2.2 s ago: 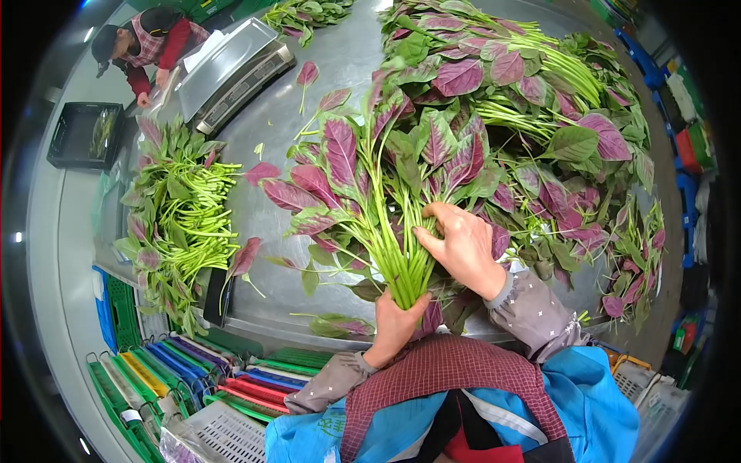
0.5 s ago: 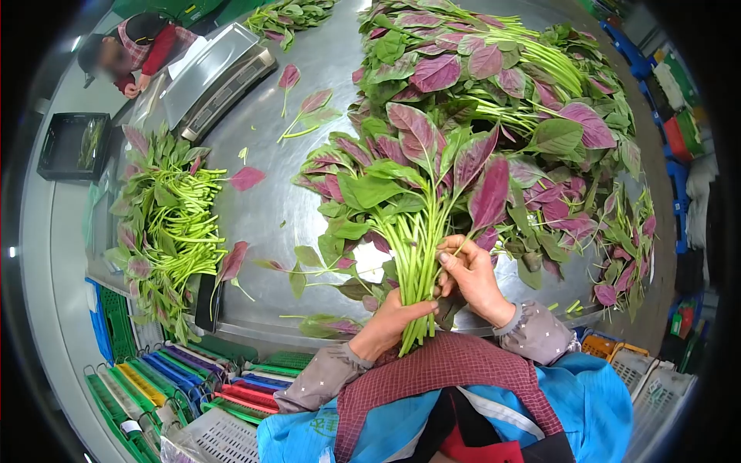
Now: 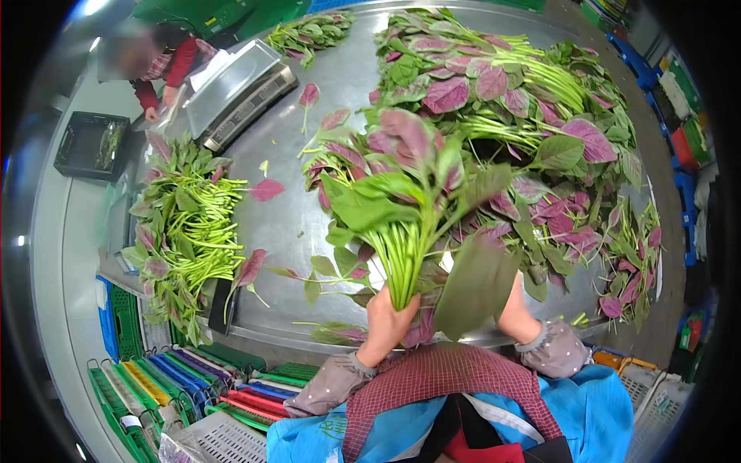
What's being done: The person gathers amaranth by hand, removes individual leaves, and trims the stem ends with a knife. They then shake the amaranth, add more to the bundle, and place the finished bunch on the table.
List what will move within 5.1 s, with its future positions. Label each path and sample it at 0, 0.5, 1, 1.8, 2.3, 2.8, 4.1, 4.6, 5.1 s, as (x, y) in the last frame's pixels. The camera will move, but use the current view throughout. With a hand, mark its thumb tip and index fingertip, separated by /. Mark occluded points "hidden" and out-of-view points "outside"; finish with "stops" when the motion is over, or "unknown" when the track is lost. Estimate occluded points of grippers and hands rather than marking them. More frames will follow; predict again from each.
first bunch of red-green amaranth: (399, 208) (388, 210) (396, 212) (405, 208) (422, 221) (420, 226) (378, 214) (389, 210) (331, 198)
left hand: (419, 298)/(411, 287) (424, 300)/(412, 290) (432, 302)/(418, 290) (432, 301)/(417, 284) (429, 298)/(445, 298) (438, 315)/(446, 305) (431, 309)/(427, 293) (435, 312)/(431, 298) (388, 273)/(383, 260)
right hand: (471, 288)/(465, 284) (427, 249)/(425, 256) (411, 264)/(416, 249) (435, 274)/(441, 255) (454, 253)/(433, 261) (436, 274)/(427, 269) (442, 230)/(446, 221) (438, 231)/(442, 236) (462, 277)/(468, 271)

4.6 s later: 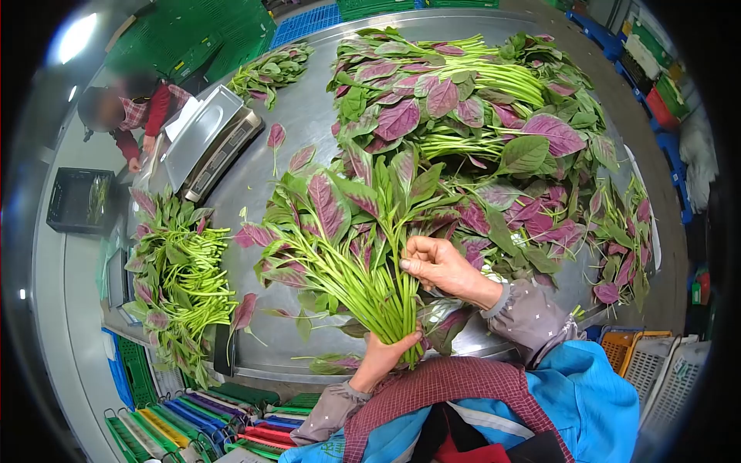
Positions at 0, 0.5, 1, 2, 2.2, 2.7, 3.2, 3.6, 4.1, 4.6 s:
first bunch of red-green amaranth: (357, 245) (310, 239) (268, 279) (323, 255) (315, 249) (248, 174) (172, 276) (177, 272) stops
left hand: (417, 334)/(413, 321) (366, 305)/(360, 293) (257, 304)/(249, 299) (238, 290)/(233, 276) (238, 286)/(232, 276) (158, 249)/(151, 242) (193, 272)/(196, 269) (200, 287)/(196, 291) (347, 296)/(341, 287) (368, 328)/(359, 310)
right hand: (403, 261)/(409, 265) (435, 300)/(441, 293) (434, 307)/(435, 293) (433, 308)/(433, 297) (433, 306)/(434, 295) (439, 295)/(437, 288) (436, 292)/(435, 287) (433, 295)/(432, 288) (429, 305)/(430, 294) (440, 308)/(441, 297)

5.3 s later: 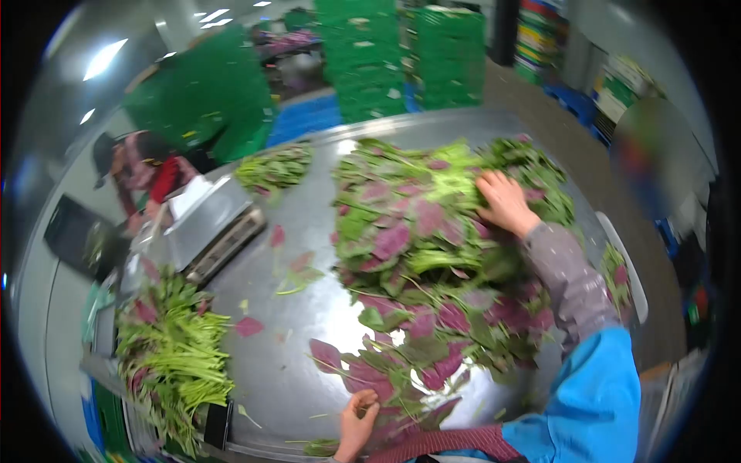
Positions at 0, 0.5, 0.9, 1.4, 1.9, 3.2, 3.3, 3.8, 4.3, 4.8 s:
second bunch of red-green amaranth: (428, 206) (428, 206) (428, 206) (428, 206) (407, 221) (406, 246) (409, 246) (340, 276) (253, 331) (274, 358)
left hand: (377, 404)/(371, 392) (379, 402)/(374, 390) (374, 400)/(369, 388) (380, 394)/(375, 381) (394, 387)/(392, 375) (442, 235)/(446, 233) (443, 235)/(446, 235) (356, 283)/(364, 288) (257, 379)/(266, 371) (335, 372)/(330, 363)
right hand: (483, 208)/(482, 185) (482, 205)/(475, 183) (482, 205)/(469, 171) (480, 201)/(465, 179) (467, 210)/(462, 194) (470, 239)/(465, 229) (465, 225)/(457, 198) (455, 202)/(457, 183) (454, 198)/(458, 179) (366, 410)/(352, 358)

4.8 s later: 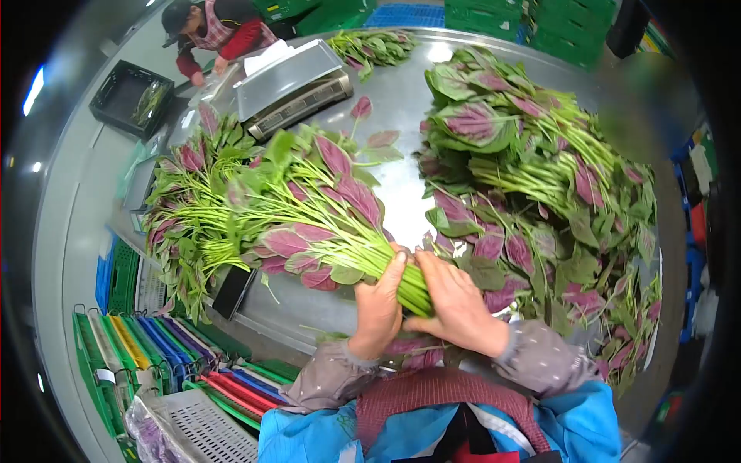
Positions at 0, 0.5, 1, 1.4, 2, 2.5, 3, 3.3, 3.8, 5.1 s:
second bunch of red-green amaranth: (330, 226) (403, 254) (410, 259) (372, 226) (334, 249) (358, 259) (416, 280) (429, 286) (425, 286) (479, 278)
small knife: hidden hidden hidden hidden hidden hidden (575, 314) (527, 307) (537, 315) hidden
heap of loose amaranth leaves: (498, 255) (498, 255) (498, 255) (498, 255) (466, 285) (559, 266) (583, 299) stops
left hand: (403, 259)/(398, 248) (391, 329)/(387, 301) (455, 311)/(484, 306) (447, 242)/(458, 205) (395, 250)/(401, 218) (424, 270)/(429, 244) (488, 294)/(477, 279) (500, 298)/(491, 281) (503, 294)/(496, 280) (482, 325)/(464, 261)
right hand: (415, 316)/(428, 248) (449, 320)/(431, 319) (454, 340)/(451, 332) (538, 315)/(545, 299) (428, 333)/(431, 315) (570, 306)/(580, 292) (565, 335)/(569, 329) (527, 319)/(535, 311) (529, 325)/(536, 325) (479, 283)/(483, 265)

